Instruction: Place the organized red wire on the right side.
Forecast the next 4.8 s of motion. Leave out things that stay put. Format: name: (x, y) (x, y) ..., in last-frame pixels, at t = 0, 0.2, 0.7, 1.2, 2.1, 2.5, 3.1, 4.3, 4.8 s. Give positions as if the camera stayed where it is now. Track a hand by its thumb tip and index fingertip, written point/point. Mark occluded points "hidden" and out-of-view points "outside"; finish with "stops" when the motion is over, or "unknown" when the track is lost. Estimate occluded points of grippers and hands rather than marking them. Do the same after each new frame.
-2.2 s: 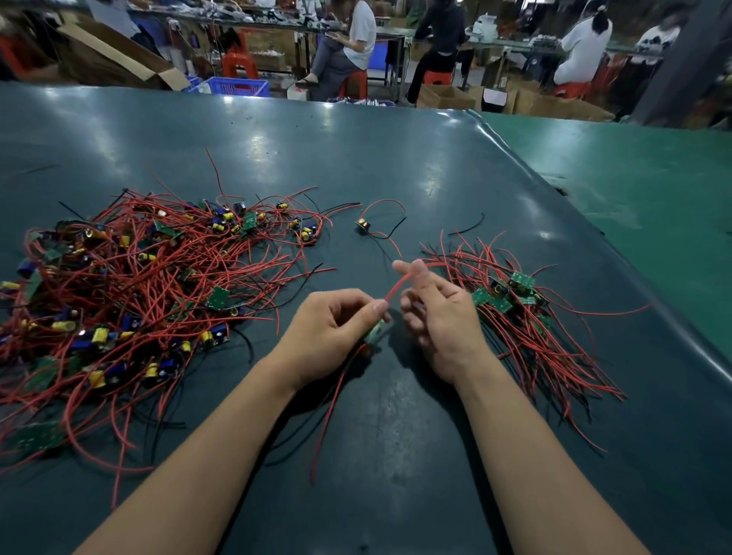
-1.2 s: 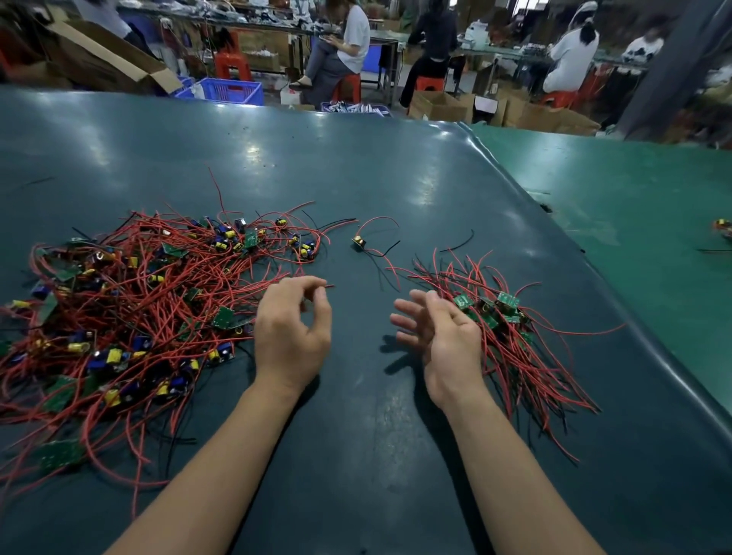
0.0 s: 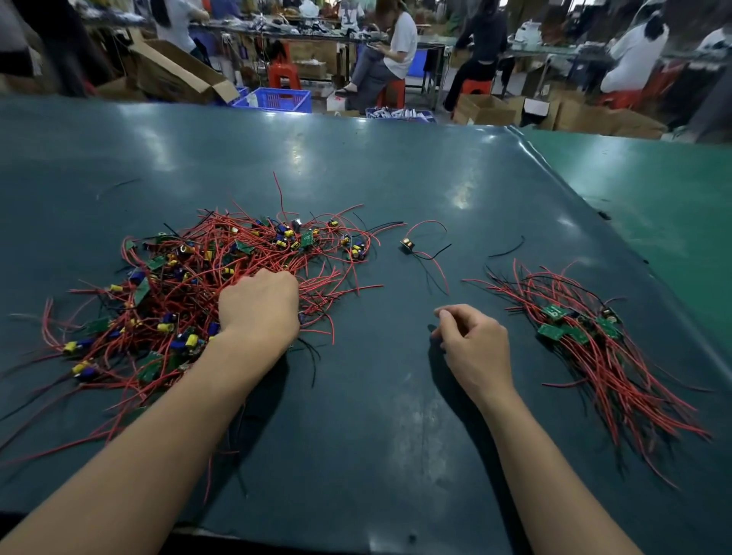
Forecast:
red wire with small circuit board: hidden hidden (394, 270) (421, 313) (415, 320) (405, 314) (422, 329) (419, 330) (416, 325)
left hand: (280, 306)/(274, 302) (276, 265)/(267, 259) (385, 280)/(383, 277) (422, 328)/(416, 311) (418, 330)/(416, 315) (410, 319)/(406, 308) (426, 339)/(422, 324) (422, 337)/(420, 326) (418, 332)/(415, 323)
right hand: (443, 313)/(432, 317) (445, 312)/(434, 318) (434, 308)/(418, 316) (430, 318)/(438, 317) (448, 310)/(443, 314) (459, 308)/(468, 304) (431, 314)/(419, 317) (467, 305)/(466, 301) (489, 295)/(482, 314)

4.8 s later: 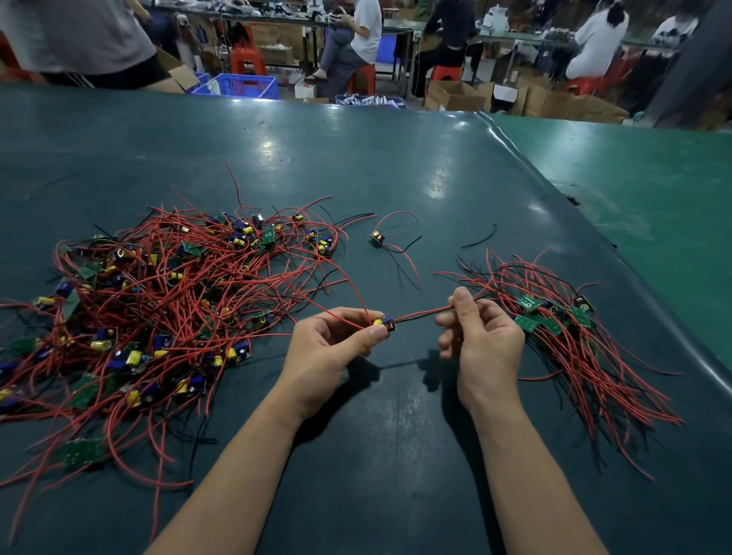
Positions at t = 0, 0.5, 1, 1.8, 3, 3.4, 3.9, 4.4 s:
red wire with small circuit board: (384, 325) (391, 329) (384, 324) (386, 327) (394, 330) (393, 332) (389, 329) (374, 313)
left hand: (385, 333)/(383, 323) (392, 341)/(389, 327) (383, 333)/(381, 322) (386, 335)/(384, 322) (390, 341)/(389, 326) (393, 343)/(390, 328) (391, 340)/(387, 325) (375, 322)/(371, 310)
right hand: (459, 289)/(452, 309) (462, 299)/(458, 285) (470, 291)/(464, 292) (505, 291)/(471, 328) (409, 304)/(399, 316) (449, 296)/(442, 291) (491, 293)/(468, 298) (484, 287)/(468, 300)

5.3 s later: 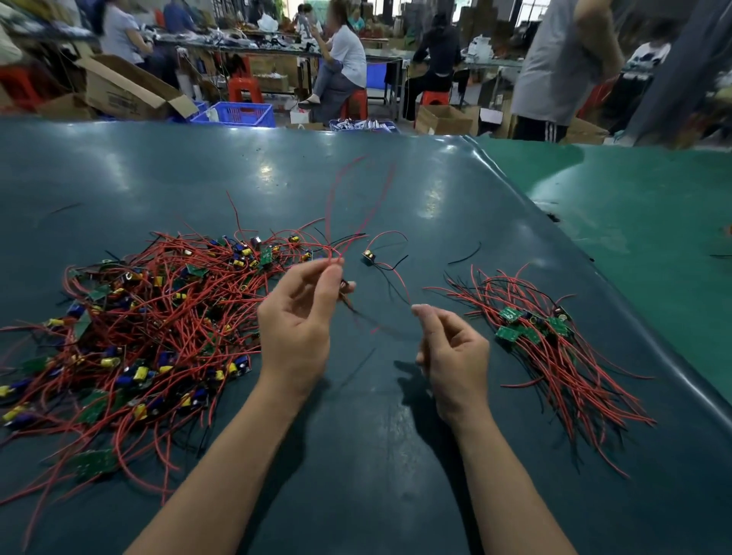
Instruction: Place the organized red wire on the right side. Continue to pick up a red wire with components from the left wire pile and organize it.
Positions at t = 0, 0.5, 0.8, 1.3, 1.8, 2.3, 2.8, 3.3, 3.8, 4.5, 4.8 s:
red wire with small circuit board: (344, 285) (385, 337) (380, 352) (368, 355) (374, 359) (369, 336) (408, 328) (519, 331) (519, 337) stops
red wire with small circuit board: hidden hidden hidden hidden hidden hidden hidden hidden hidden (405, 318) (378, 333)
left hand: (333, 269)/(337, 263) (393, 348)/(379, 336) (391, 354)/(378, 353) (381, 353)/(367, 355) (384, 359)/(370, 360) (369, 338)/(365, 312) (342, 332)/(343, 323) (270, 331)/(254, 308) (266, 320)/(271, 306) (393, 360)/(386, 355) (361, 336)/(367, 330)
right hand: (422, 308)/(417, 308) (394, 326)/(379, 330) (414, 312)/(404, 317) (426, 315)/(419, 310) (463, 313)/(446, 315) (388, 326)/(372, 353) (414, 321)/(410, 349) (493, 310)/(476, 317) (471, 314)/(456, 319) (417, 315)/(414, 315) (386, 329)/(383, 333)

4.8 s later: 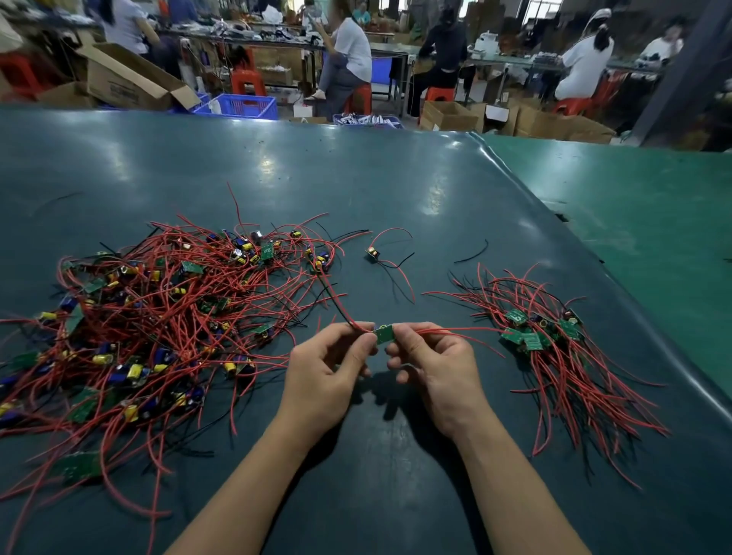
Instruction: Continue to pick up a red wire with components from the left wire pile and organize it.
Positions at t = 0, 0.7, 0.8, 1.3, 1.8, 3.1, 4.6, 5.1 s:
red wire with small circuit board: (384, 333) (366, 331) (367, 332) (385, 346) (390, 349) (380, 344) (397, 369) (399, 375)
left hand: (367, 336)/(373, 330) (370, 346)/(362, 325) (372, 349)/(362, 327) (390, 361)/(380, 339) (394, 364)/(384, 345) (385, 362)/(377, 343) (403, 371)/(402, 371) (395, 375)/(400, 376)
right hand: (393, 329)/(389, 333) (397, 329)/(394, 330) (397, 326)/(394, 332) (395, 329)/(392, 334) (420, 325)/(411, 318) (469, 316)/(459, 308) (437, 318)/(434, 316) (467, 311)/(463, 317)

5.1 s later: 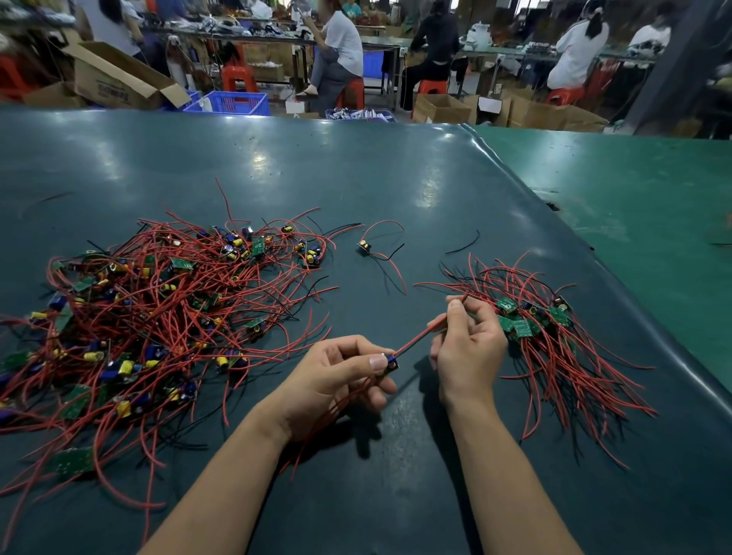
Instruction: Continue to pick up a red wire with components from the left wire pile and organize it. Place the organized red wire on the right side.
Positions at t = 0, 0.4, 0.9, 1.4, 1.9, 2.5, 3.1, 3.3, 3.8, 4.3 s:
red wire with small circuit board: (389, 364) (384, 356) (385, 338) (507, 296) (513, 317) stops
red wire with small circuit board: hidden hidden hidden hidden hidden (254, 250) (372, 319) (394, 307) (368, 323) (371, 319)
left hand: (384, 363)/(388, 365) (379, 357)/(388, 357) (373, 342)/(393, 330) (308, 315)/(318, 305) (292, 332)/(289, 309) (260, 262)/(261, 255) (369, 302)/(368, 297) (381, 326)/(377, 336) (372, 328)/(367, 300) (337, 301)/(346, 316)
right hand: (456, 300)/(452, 306) (471, 298)/(458, 305) (372, 337)/(376, 368) (493, 283)/(472, 298) (441, 303)/(435, 306) (406, 316)/(401, 323) (363, 331)/(363, 330) (396, 307)/(398, 308) (380, 321)/(376, 320) (387, 316)/(379, 312)

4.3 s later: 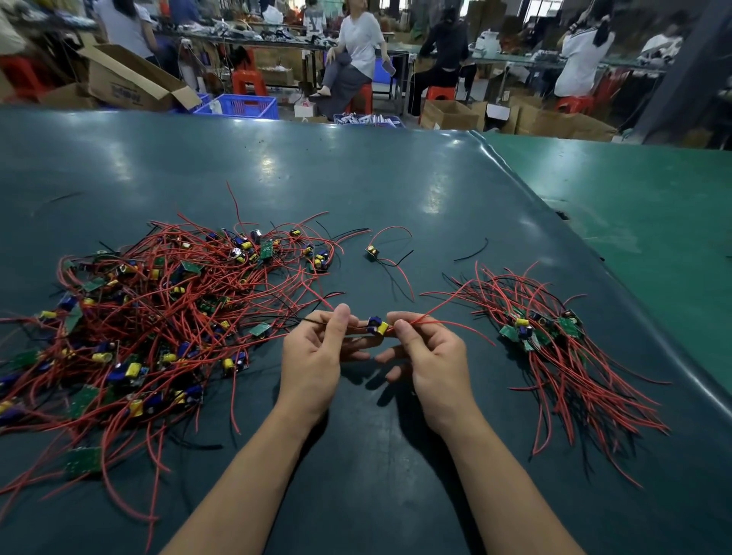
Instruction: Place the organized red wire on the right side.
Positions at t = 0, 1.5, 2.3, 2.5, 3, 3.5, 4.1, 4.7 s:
red wire with small circuit board: (379, 326) (373, 326) (372, 326) (371, 326) (359, 322) (327, 300) (387, 322) (375, 334)
left hand: (345, 307)/(353, 323) (372, 333)/(369, 321) (373, 334)/(367, 322) (373, 333)/(368, 322) (361, 327)/(356, 319) (322, 304)/(315, 298) (398, 327)/(388, 311) (383, 336)/(376, 327)
right hand: (395, 323)/(387, 319) (439, 308)/(425, 321) (397, 315)/(384, 319) (419, 309)/(404, 317) (458, 309)/(444, 303) (403, 328)/(426, 295) (390, 330)/(384, 311) (387, 324)/(378, 326)

